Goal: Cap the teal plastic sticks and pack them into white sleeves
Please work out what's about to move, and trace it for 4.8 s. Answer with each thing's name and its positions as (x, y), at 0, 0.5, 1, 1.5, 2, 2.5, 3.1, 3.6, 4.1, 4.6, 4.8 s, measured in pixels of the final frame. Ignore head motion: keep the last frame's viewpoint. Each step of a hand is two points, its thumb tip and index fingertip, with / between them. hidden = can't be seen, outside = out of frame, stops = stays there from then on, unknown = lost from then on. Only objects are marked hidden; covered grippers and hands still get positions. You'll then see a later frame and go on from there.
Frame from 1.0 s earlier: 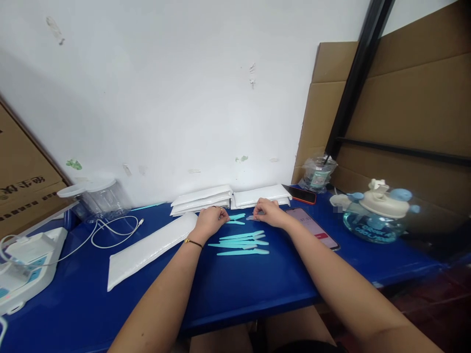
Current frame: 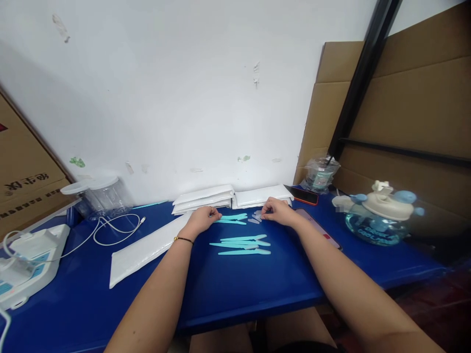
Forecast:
teal plastic stick: (245, 252) (245, 252) (245, 252) (245, 252) (245, 252) (245, 252) (230, 219) (234, 209) (238, 210) (240, 213) (242, 218)
left hand: (222, 215)/(218, 220) (238, 230)/(235, 232) (237, 239)/(233, 233) (224, 221)/(221, 222) (235, 233)/(232, 232) (243, 247)/(240, 234) (235, 221)/(233, 224) (231, 212)/(230, 218) (233, 213)/(234, 214) (236, 215)/(234, 222) (238, 219)/(238, 224)
right hand: (262, 216)/(264, 215) (255, 232)/(258, 231) (264, 241)/(264, 236) (262, 218)/(266, 218) (253, 235)/(252, 233) (261, 213)/(263, 215) (262, 214)/(259, 210) (262, 203)/(259, 203) (260, 203)/(259, 205) (256, 206)/(253, 207) (253, 213)/(251, 216)

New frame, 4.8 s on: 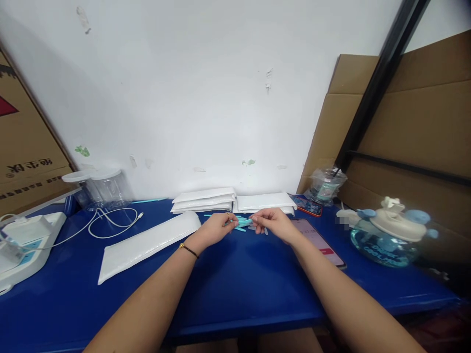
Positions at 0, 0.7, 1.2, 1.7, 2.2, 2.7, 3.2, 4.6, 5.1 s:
teal plastic stick: (243, 223) (240, 250) stops
teal plastic stick: hidden hidden (231, 217) (238, 218) (235, 245) stops
teal plastic stick: hidden hidden hidden hidden hidden hidden (237, 219) (238, 240) (238, 240)
left hand: (239, 223)/(237, 228) (227, 226)/(227, 225) (227, 217)/(227, 220) (230, 216)/(230, 220) (231, 235)/(229, 232) (226, 224)/(226, 228) (224, 225)/(228, 225) (226, 217)/(226, 221) (229, 216)/(229, 221)
right hand: (254, 218)/(252, 222) (257, 230)/(257, 231) (263, 220)/(260, 221) (258, 221)/(256, 222) (262, 227)/(261, 230) (267, 230)/(266, 231) (260, 222)/(256, 223) (259, 218)/(256, 218) (258, 214)/(259, 215)

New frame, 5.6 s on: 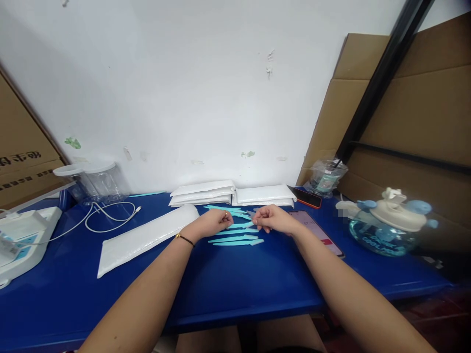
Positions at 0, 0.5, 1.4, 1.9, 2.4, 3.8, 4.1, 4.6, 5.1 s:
left hand: (230, 223)/(230, 228) (227, 216)/(230, 211) (225, 214)/(225, 215) (230, 220)/(229, 218) (225, 211)/(224, 216) (221, 211)/(222, 215) (225, 207)/(225, 210) (228, 209)/(228, 212) (225, 215)/(225, 211)
right hand: (254, 222)/(254, 223) (261, 216)/(256, 215) (261, 215)/(259, 218) (258, 213)/(255, 213) (260, 212)/(259, 213) (264, 217)/(265, 218) (262, 214)/(264, 213) (257, 211)/(256, 209) (268, 209)/(264, 208)

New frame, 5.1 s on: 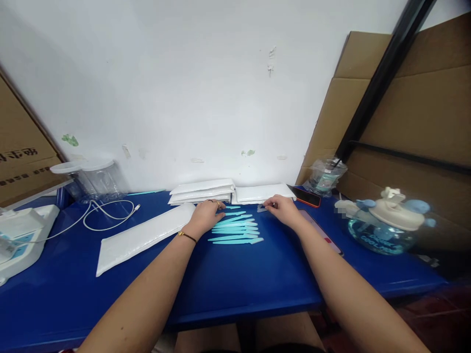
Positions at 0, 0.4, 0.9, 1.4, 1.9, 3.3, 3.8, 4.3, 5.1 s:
bundle of teal plastic sticks: hidden hidden hidden hidden hidden (241, 235) (250, 247) (257, 260) (305, 240)
left hand: (224, 214)/(225, 210) (221, 210)/(220, 214) (225, 208)/(224, 212) (221, 211)/(225, 205) (218, 209)/(219, 213) (235, 242)/(236, 233) (247, 255)/(246, 242) (271, 240)/(263, 254) (224, 250)/(212, 213)
right hand: (268, 208)/(264, 207) (264, 211)/(264, 213) (257, 208)/(257, 210) (268, 206)/(261, 205) (262, 212)/(258, 213) (244, 240)/(242, 233) (259, 256)/(250, 244) (237, 234)/(227, 216) (294, 223)/(289, 224)

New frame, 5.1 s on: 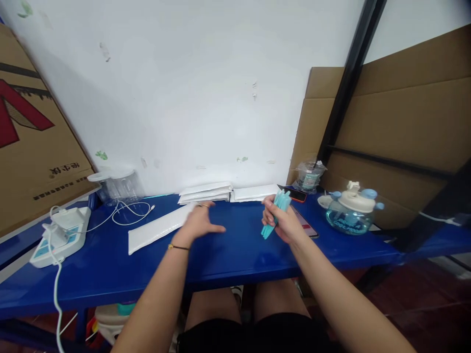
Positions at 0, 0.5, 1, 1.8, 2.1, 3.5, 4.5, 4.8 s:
white padded sleeve: (160, 227) (190, 203) (234, 216) (230, 210) (230, 208) (200, 184) (211, 190) (211, 190)
bundle of teal plastic sticks: (275, 215) (280, 198) (252, 165) hidden hidden hidden hidden hidden
left hand: (224, 230)/(215, 206) (205, 205)/(202, 194) (238, 210)/(248, 198) (223, 205)/(238, 197) (227, 207)/(229, 201) (210, 191)/(208, 193) (230, 208)/(234, 188) (236, 195)/(243, 187)
right hand: (267, 203)/(266, 206) (270, 184)/(268, 190) (242, 151)/(236, 162) (232, 169)/(231, 171) (244, 171)/(239, 169) (222, 181)/(220, 181) (254, 195)/(250, 198) (268, 192)/(258, 191)

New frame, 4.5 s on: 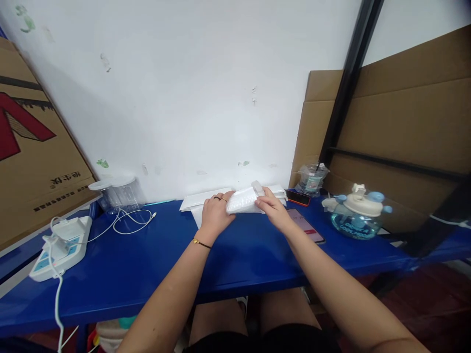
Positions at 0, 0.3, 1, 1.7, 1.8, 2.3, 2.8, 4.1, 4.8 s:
white padded sleeve: (235, 203) (229, 200) (223, 214) (220, 230) (220, 229) (216, 221) (212, 225) (177, 193) (154, 220)
bundle of teal plastic sticks: hidden hidden hidden (250, 227) (249, 227) (244, 226) hidden (238, 225) (236, 225)
left hand: (233, 215)/(236, 194) (238, 201)/(245, 193) (232, 224)/(233, 211) (219, 246)/(219, 214) (215, 242)/(221, 216) (199, 233)/(219, 212) (200, 237)/(219, 215) (169, 199)/(189, 182) (142, 227)/(160, 205)
right hand: (258, 201)/(254, 205) (272, 197)/(261, 196) (252, 207)/(252, 217) (251, 235)/(245, 222) (249, 232)/(245, 226) (247, 232)/(246, 229) unknown

